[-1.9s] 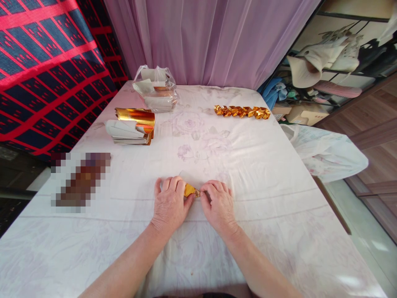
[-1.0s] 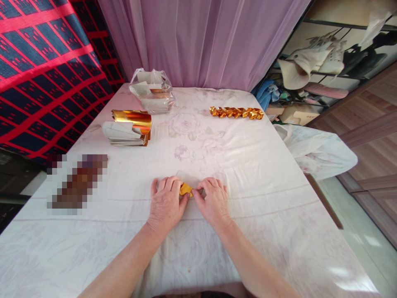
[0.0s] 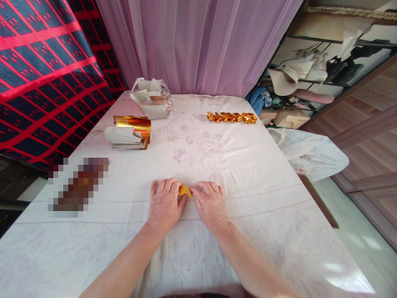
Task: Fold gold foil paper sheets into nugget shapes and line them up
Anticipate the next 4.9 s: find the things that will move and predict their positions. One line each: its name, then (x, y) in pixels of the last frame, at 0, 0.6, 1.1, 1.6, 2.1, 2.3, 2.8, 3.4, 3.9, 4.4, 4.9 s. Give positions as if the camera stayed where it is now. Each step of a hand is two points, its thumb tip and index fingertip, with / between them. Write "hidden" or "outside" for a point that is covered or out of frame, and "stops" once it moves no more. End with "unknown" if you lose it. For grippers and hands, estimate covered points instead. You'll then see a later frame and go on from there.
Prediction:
left hand: (183, 194)/(182, 189) (184, 193)/(182, 190) (174, 193)/(180, 186) (180, 190)/(182, 187) (180, 190)/(181, 191) (182, 192)/(182, 193) (181, 187)/(181, 189) (181, 186)/(181, 186) (182, 187)/(181, 186) (181, 188)/(180, 186) (177, 190)/(181, 185)
right hand: (195, 193)/(190, 189) (196, 199)/(188, 192) (196, 200)/(188, 192) (193, 199)/(190, 190) (197, 194)/(193, 191) (200, 193)/(195, 192) (201, 188)/(198, 189) (201, 188)/(199, 188) (201, 187)/(199, 190) (201, 188)/(197, 188) (201, 189)/(194, 190)

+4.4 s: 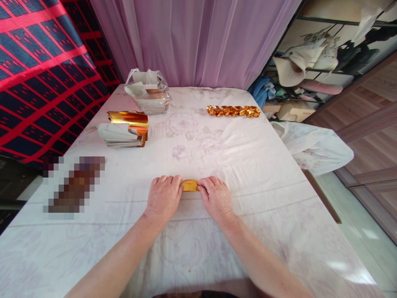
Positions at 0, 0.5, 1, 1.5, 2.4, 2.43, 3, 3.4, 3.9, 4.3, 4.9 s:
small folded gold foil paper: (190, 185) (187, 185) (189, 186) (190, 191) (189, 188) (189, 188) (188, 188) (188, 188) (186, 189) (186, 189) (186, 194)
left hand: (181, 186)/(180, 184) (176, 189)/(181, 183) (177, 190)/(178, 190) (179, 192)/(178, 197) (178, 193)/(176, 197) (178, 193)/(176, 196) (178, 192)/(175, 194) (177, 192)/(175, 194) (174, 196)/(177, 189) (177, 196)/(178, 192) (174, 193)/(177, 194)
right hand: (201, 186)/(197, 186) (202, 187)/(195, 188) (202, 187)/(196, 184) (200, 190)/(196, 190) (199, 188)/(199, 190) (199, 187)/(199, 189) (200, 187)/(199, 189) (200, 187)/(197, 189) (197, 189)/(197, 188) (198, 189)/(197, 187) (199, 194)/(193, 196)

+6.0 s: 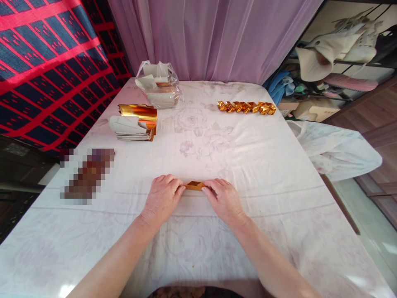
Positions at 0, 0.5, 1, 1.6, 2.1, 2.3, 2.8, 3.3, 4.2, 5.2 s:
left hand: (182, 186)/(181, 189) (182, 185)/(180, 189) (183, 185)/(180, 188) (181, 185)/(179, 187) (181, 184)/(179, 185) (180, 183)/(179, 183) (180, 186)/(188, 182) (172, 191)/(187, 182) (169, 182)/(186, 177) (170, 197)/(182, 185)
right hand: (204, 186)/(202, 187) (204, 184)/(204, 187) (204, 185)/(204, 186) (204, 185)/(202, 186) (193, 184)/(200, 183) (204, 184)/(206, 184) (210, 185)/(209, 186) (210, 186)/(209, 186) (196, 192)/(193, 179) (190, 191)/(186, 180)

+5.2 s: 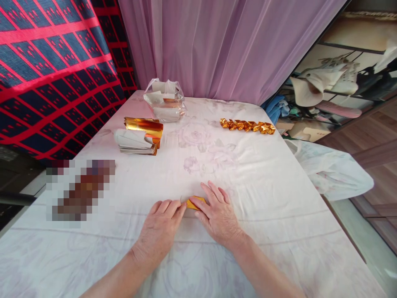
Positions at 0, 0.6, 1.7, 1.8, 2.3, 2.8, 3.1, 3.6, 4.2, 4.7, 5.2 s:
small folded gold foil paper: (194, 203) (195, 203) (203, 206) (202, 203) (201, 204) (199, 200) stops
left hand: (172, 218)/(185, 204) (176, 217)/(186, 204) (183, 205)/(195, 206) (183, 201)/(195, 203) (195, 227)/(207, 218) (203, 231)/(204, 216) (201, 229)/(202, 217) (200, 229)/(202, 218) (200, 230)/(203, 217) (198, 231)/(203, 219) (198, 230)/(203, 220)
right hand: (194, 211)/(189, 199) (204, 219)/(199, 201) (225, 215)/(213, 201) (226, 213)/(212, 201) (218, 213)/(208, 212) (215, 214)/(209, 213) (210, 217)/(209, 221) (207, 210)/(207, 214) (204, 208)/(205, 211) (202, 207)/(204, 211) (207, 205)/(207, 205)

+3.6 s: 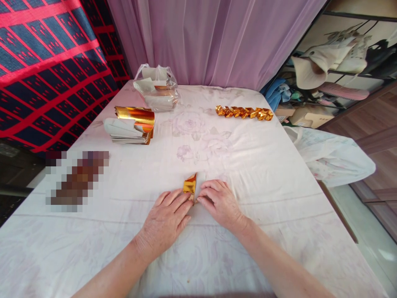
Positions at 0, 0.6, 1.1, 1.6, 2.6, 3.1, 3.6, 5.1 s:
left hand: (191, 213)/(194, 203) (191, 214)/(195, 202) (190, 214)/(195, 203) (190, 214)/(195, 205) (190, 209)/(194, 206) (188, 215)/(193, 204) (187, 204)/(186, 200) (193, 218)/(196, 204)
right hand: (199, 195)/(200, 199) (196, 193)/(197, 197) (195, 193)/(197, 196) (200, 191)/(200, 191) (215, 185)/(208, 179) (219, 189)/(207, 180) (214, 194)/(202, 192) (205, 201)/(201, 204)

